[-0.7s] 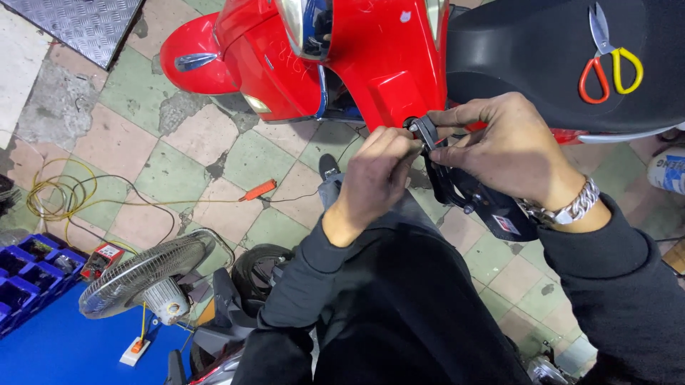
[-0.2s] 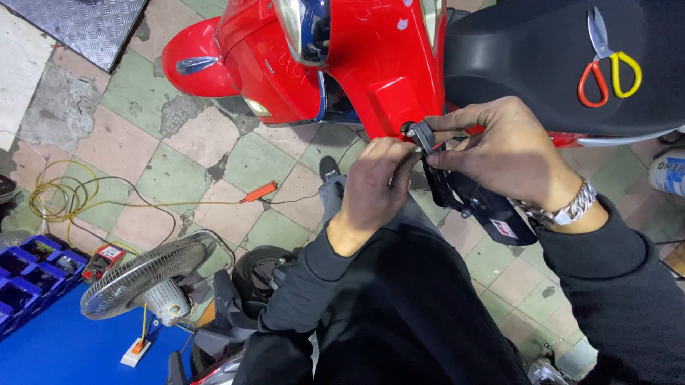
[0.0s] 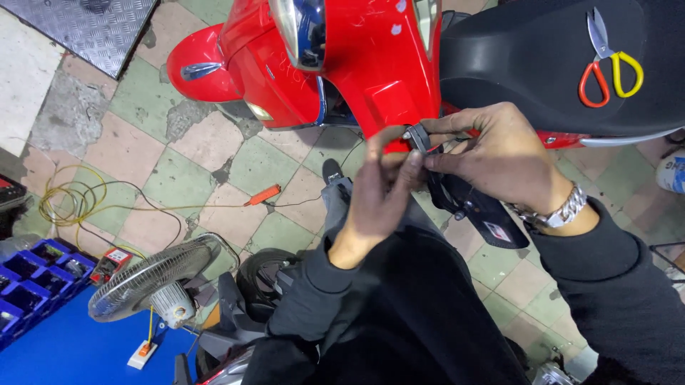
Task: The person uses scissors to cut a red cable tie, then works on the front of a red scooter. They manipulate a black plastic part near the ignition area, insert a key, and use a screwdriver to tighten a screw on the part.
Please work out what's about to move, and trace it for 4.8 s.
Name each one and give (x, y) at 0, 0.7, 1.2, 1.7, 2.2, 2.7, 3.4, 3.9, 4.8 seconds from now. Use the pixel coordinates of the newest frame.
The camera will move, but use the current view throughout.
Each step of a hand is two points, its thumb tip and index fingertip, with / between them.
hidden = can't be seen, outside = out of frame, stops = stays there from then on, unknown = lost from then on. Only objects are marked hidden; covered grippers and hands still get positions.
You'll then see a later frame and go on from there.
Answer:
black plastic part with mounting bracket: (467, 197) (439, 213) (445, 200) (452, 174) (383, 229) (439, 160) (452, 193) (454, 190) (464, 189)
red-handled screwdriver: hidden hidden hidden (467, 38) hidden hidden (536, 95) (532, 94) (536, 88)
left hand: (418, 159)/(408, 135) (430, 168)/(425, 130) (429, 141)/(422, 113) (428, 146)/(412, 139) (382, 220)/(364, 215) (427, 137)/(412, 141) (411, 147)/(402, 137) (417, 142)/(405, 133) (428, 138)/(419, 128)
right hand: (422, 162)/(417, 128) (428, 142)/(425, 137) (473, 113)/(462, 102) (430, 146)/(421, 144) (350, 100)/(341, 93) (365, 87)/(357, 66) (568, 99)/(549, 79) (561, 97)/(547, 76) (571, 88)/(575, 60)

